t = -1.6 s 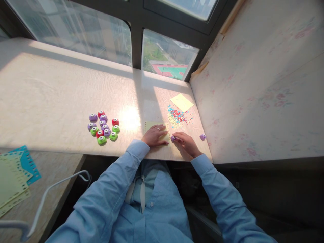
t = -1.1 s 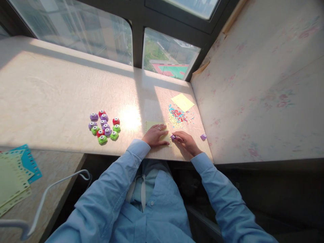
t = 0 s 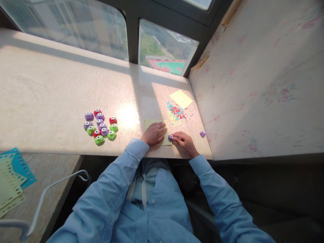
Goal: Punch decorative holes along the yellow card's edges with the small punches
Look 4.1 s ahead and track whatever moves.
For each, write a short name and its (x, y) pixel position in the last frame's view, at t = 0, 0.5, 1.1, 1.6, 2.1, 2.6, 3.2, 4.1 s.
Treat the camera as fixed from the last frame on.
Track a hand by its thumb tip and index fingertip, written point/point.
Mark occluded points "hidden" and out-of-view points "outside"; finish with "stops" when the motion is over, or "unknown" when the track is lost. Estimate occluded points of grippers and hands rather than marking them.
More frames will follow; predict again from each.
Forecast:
small purple craft punch: (171, 138) (170, 138) (171, 138) (171, 139) (171, 138) (171, 139) (173, 138) (179, 131)
right hand: (172, 138)/(170, 136) (173, 139)/(170, 137) (173, 139)/(170, 137) (174, 135)/(174, 134) (169, 136)/(175, 136) (171, 140)/(173, 135) (174, 135)/(174, 136) (179, 130)/(180, 129)

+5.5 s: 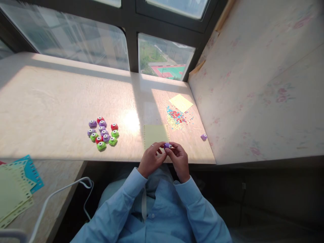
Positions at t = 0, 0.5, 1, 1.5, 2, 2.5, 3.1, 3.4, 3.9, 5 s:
small purple craft punch: (167, 146) (147, 143) (125, 136) (123, 135) stops
small purple craft punch: (204, 137) (204, 137) (204, 137) (204, 137) (204, 137) (204, 137) (195, 136) (192, 137) (192, 136) (202, 137)
left hand: (166, 152)/(166, 144) (148, 145)/(146, 139) (126, 137)/(123, 135) (123, 135)/(121, 130) (137, 136)/(136, 130) (129, 139)/(128, 137) (156, 145)/(160, 138) (159, 146)/(162, 142) (160, 145)/(162, 143) (118, 143)/(113, 139)
right hand: (167, 149)/(169, 143) (166, 157)/(163, 153) (175, 155)/(173, 153) (175, 155)/(174, 153) (181, 154)/(180, 152) (202, 143)/(204, 138) (194, 138)/(195, 135) (192, 137)/(191, 135) (192, 138)/(190, 135) (196, 141)/(193, 139)

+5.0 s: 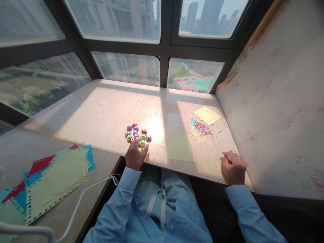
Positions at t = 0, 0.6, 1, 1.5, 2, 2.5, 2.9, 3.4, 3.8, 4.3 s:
small green craft punch: (142, 144) (146, 147) (160, 157) (165, 154) stops
left hand: (146, 145)/(143, 141) (146, 149)/(144, 146) (159, 157)/(159, 155) (167, 156)/(168, 150) (168, 155)/(169, 151) (170, 158)/(169, 150) (171, 158)/(169, 152) (171, 158)/(169, 152) (170, 159)/(169, 152) (166, 159)/(168, 151)
right hand: (224, 157)/(221, 155) (222, 157)/(219, 156) (222, 157)/(219, 156) (193, 159)/(197, 153) (196, 154)/(196, 153) (193, 155)/(193, 154) (189, 149)/(188, 152) (188, 146)/(189, 154) (193, 142)/(192, 146) (191, 149)/(194, 150)

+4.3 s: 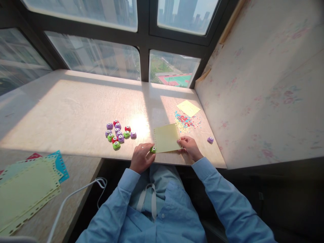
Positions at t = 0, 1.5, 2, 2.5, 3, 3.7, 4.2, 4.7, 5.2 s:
small green craft punch: (153, 150) (152, 148) (154, 148) (153, 147) (154, 145) (154, 145) (155, 145) (155, 145) (154, 143)
yellow card with punched edges: (167, 138) (170, 148) (169, 147) (172, 147) (173, 150) (173, 152) (173, 153) (172, 155) (170, 155)
left hand: (153, 153)/(155, 145) (152, 150)/(153, 146) (153, 150)/(154, 146) (152, 149)/(152, 144) (152, 147)/(152, 142) (152, 148)/(153, 143) (154, 148)/(154, 143) (153, 146)/(155, 143) (153, 144)/(154, 141)
right hand: (176, 141)/(179, 142) (177, 138)/(176, 137) (182, 143)/(181, 141) (180, 146)/(181, 149) (182, 146)/(182, 150) (182, 148)/(181, 152) (181, 149)/(179, 152) (181, 147)/(180, 142) (170, 151)/(167, 145)

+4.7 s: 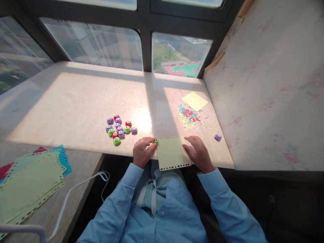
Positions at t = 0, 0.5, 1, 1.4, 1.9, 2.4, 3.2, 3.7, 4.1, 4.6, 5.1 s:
left hand: (155, 143)/(156, 140) (154, 140)/(155, 137) (155, 141)/(156, 139) (155, 142)/(156, 140) (155, 141)/(156, 139) (155, 141)/(156, 139) (154, 133)/(149, 138) (161, 132)/(148, 140) (162, 131)/(148, 139) (163, 132)/(149, 139) (164, 134)/(150, 141)
right hand: (184, 145)/(183, 139) (173, 148)/(169, 142) (173, 148)/(170, 142) (173, 147)/(170, 141) (174, 147)/(170, 140) (174, 147)/(170, 141) (184, 139)/(181, 134) (187, 137)/(184, 136) (187, 137)/(183, 138) stops

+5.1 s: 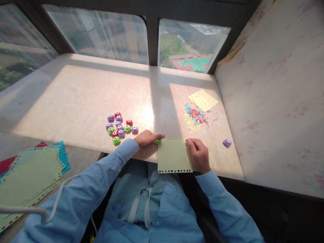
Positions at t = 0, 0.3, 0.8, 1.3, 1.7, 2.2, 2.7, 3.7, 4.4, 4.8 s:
left hand: (166, 136)/(151, 143) (166, 138)/(151, 144) (166, 138)/(150, 142) (165, 138)/(151, 143) (164, 137)/(150, 141) (164, 136)/(151, 141) (163, 136)/(154, 140) stops

